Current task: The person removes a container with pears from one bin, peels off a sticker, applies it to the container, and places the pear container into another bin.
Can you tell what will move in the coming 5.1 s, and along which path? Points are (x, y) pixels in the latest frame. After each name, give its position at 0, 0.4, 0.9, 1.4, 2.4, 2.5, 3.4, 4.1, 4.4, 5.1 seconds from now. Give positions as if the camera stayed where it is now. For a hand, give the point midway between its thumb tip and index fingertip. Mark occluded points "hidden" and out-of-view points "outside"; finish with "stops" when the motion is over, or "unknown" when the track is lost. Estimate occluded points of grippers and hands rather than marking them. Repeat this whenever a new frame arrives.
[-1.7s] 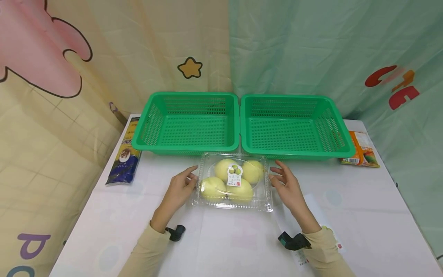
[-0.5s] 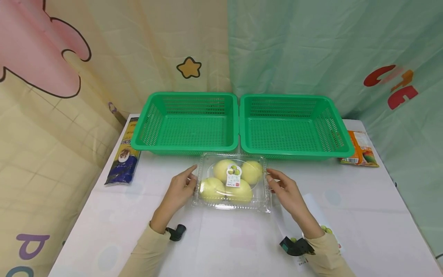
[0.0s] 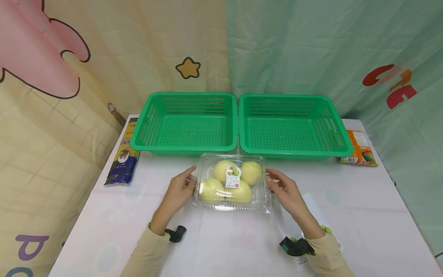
clear plastic container of pears: (231, 183) (231, 185) (231, 185) (232, 185) (234, 184) (234, 184) (236, 184) (239, 184) (239, 184) (246, 177)
left hand: (193, 173) (192, 176) (192, 176) (191, 175) (191, 176) (191, 176) (192, 176) (194, 174) (195, 173) (201, 168)
right hand: (265, 174) (265, 176) (265, 177) (267, 176) (274, 179) (274, 179) (277, 180) (281, 179) (281, 178) (290, 172)

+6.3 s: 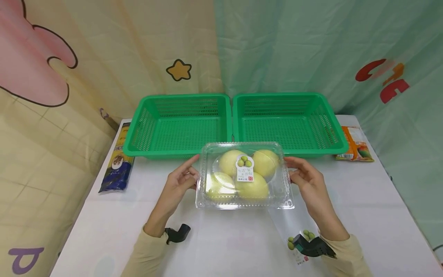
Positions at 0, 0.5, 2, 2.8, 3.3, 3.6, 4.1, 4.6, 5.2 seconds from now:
clear plastic container of pears: (244, 175) (246, 173) (249, 166) (252, 162) (254, 160) (256, 157) (257, 155) (260, 150) (263, 148)
left hand: (196, 166) (197, 165) (198, 157) (203, 153) (205, 150) (206, 148) (207, 147) (211, 143) (213, 141)
right hand: (287, 166) (288, 164) (292, 156) (296, 152) (298, 150) (300, 148) (301, 145) (304, 139) (305, 136)

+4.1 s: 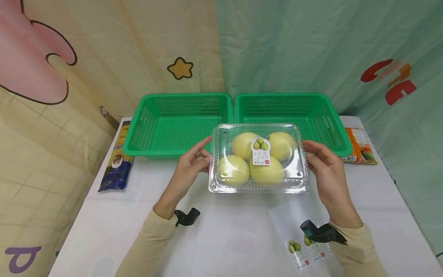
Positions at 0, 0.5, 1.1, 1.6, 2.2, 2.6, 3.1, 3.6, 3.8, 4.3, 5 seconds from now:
clear plastic container of pears: (259, 157) (263, 152) (265, 150) (267, 148) (268, 147) (267, 145) (267, 142) (269, 139) (270, 138) (271, 135) (274, 132)
left hand: (208, 148) (212, 144) (214, 142) (216, 140) (218, 139) (217, 137) (217, 134) (218, 132) (219, 131) (223, 127) (227, 123)
right hand: (305, 147) (308, 141) (308, 138) (310, 136) (312, 135) (311, 133) (311, 130) (310, 129) (312, 127) (314, 125) (317, 121)

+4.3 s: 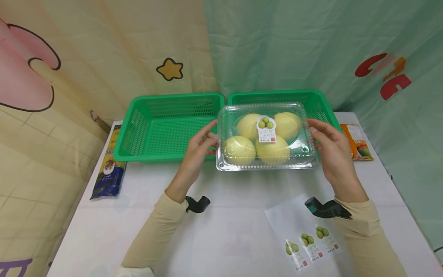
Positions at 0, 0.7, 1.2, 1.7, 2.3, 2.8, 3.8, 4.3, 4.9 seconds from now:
clear plastic container of pears: (265, 135) (268, 132) (270, 126) (272, 121) (278, 122) (279, 124) (279, 130) stops
left hand: (215, 129) (220, 124) (223, 120) (228, 116) (239, 120) (245, 122) (255, 127) (254, 128) unknown
right hand: (308, 124) (312, 119) (309, 111) (310, 107) (310, 108) (309, 113) (306, 122) stops

